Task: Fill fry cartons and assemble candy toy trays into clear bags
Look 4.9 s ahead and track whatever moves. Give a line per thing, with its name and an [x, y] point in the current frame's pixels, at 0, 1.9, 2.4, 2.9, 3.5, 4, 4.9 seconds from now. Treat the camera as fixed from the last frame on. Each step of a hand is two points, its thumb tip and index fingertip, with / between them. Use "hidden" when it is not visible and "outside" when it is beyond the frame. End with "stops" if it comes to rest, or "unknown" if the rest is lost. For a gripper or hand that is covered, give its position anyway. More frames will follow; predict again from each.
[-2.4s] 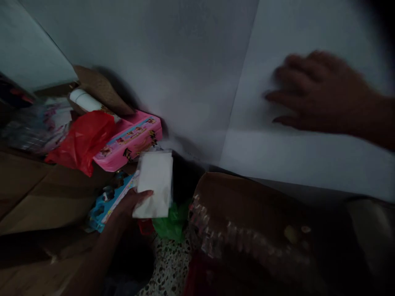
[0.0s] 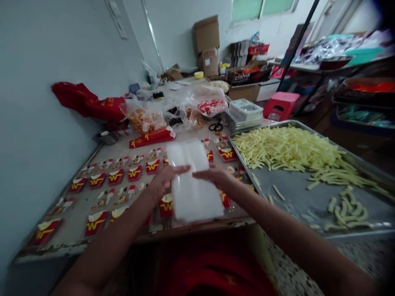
thick stack of clear bags: [193, 181] [187, 130] [191, 131] [196, 135] stops
single clear plastic bag: hidden hidden hidden hidden [190, 119] [166, 115] [145, 175]
left hand: [193, 168]/[193, 168] [183, 128]/[185, 127] [187, 132]/[188, 132] [189, 140]/[188, 134] [186, 119]/[184, 113] [169, 114]/[166, 114] [151, 181]/[141, 182]
right hand: [193, 176]/[192, 172] [193, 126]/[189, 120] unknown

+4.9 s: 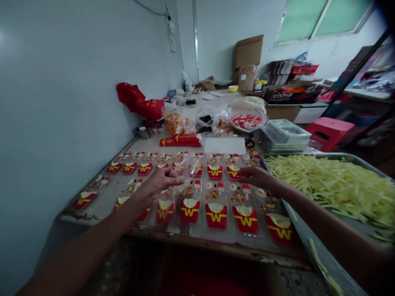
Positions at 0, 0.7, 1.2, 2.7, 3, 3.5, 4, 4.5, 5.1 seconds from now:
single clear plastic bag: [180, 174] [161, 209] [98, 272] [86, 273] [103, 264] [131, 191] [155, 194] [161, 189] [115, 195]
candy toy tray with red fry carton: [126, 197] [126, 197] [126, 197] [104, 215] [125, 217] [143, 195] [158, 191] [160, 189] [115, 194]
left hand: [185, 181]/[174, 180] [168, 222]/[160, 223] [100, 276]/[86, 286] [75, 259]/[77, 256] [84, 249]/[91, 241] [120, 192]/[123, 185] [146, 191]/[146, 192] [149, 184]/[150, 184] [137, 187]/[136, 184]
right hand: [238, 180]/[238, 177] [237, 192]/[232, 187] [152, 207]/[145, 207] [108, 226]/[89, 207] [131, 224]/[107, 215] [143, 208]/[133, 185] [160, 206]/[157, 180] [164, 186]/[174, 173] [132, 188]/[139, 185]

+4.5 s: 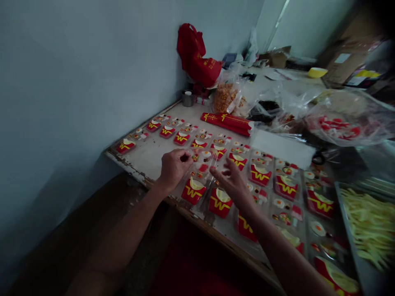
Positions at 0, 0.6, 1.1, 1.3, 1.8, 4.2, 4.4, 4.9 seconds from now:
single clear plastic bag: [196, 167] [152, 155] [146, 162] stops
candy toy tray with red fry carton: [196, 167] [152, 154] [148, 161] stops
single clear plastic bag: hidden hidden hidden hidden hidden hidden [202, 176] [184, 143]
left hand: [189, 158]/[190, 159] [179, 158]/[179, 154] [176, 159]/[170, 159] [166, 163]/[164, 163] [216, 158]/[217, 157] [211, 163]/[206, 162] [205, 158]/[195, 156] [181, 146]/[177, 146]
right hand: [208, 170]/[218, 157] [173, 156]/[179, 156] [179, 129]/[178, 131] [196, 149]/[196, 148] [240, 191]/[232, 186] [240, 170]/[247, 159] [237, 155]/[243, 147] [189, 129]/[191, 126]

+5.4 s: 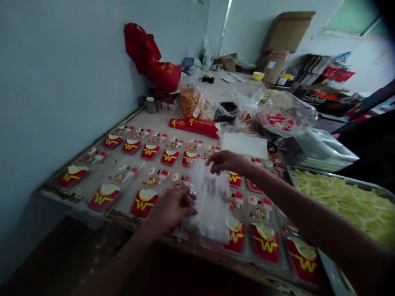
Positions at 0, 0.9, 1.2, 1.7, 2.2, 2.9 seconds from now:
single clear plastic bag: [201, 193] [225, 191] [204, 180] [97, 272] outside [6, 277]
candy toy tray with red fry carton: [79, 169] [79, 169] [79, 169] [79, 169] [76, 175] [59, 178]
left hand: [198, 213]/[195, 202] [186, 170]/[184, 171] [181, 200]/[171, 187] [65, 235]/[81, 229] outside/[13, 255] [23, 254]/[17, 257]
right hand: [211, 175]/[208, 169] [241, 173]/[239, 172] [234, 168]/[236, 165] [161, 254]/[161, 237] [88, 179]/[53, 173] [70, 186]/[22, 175]

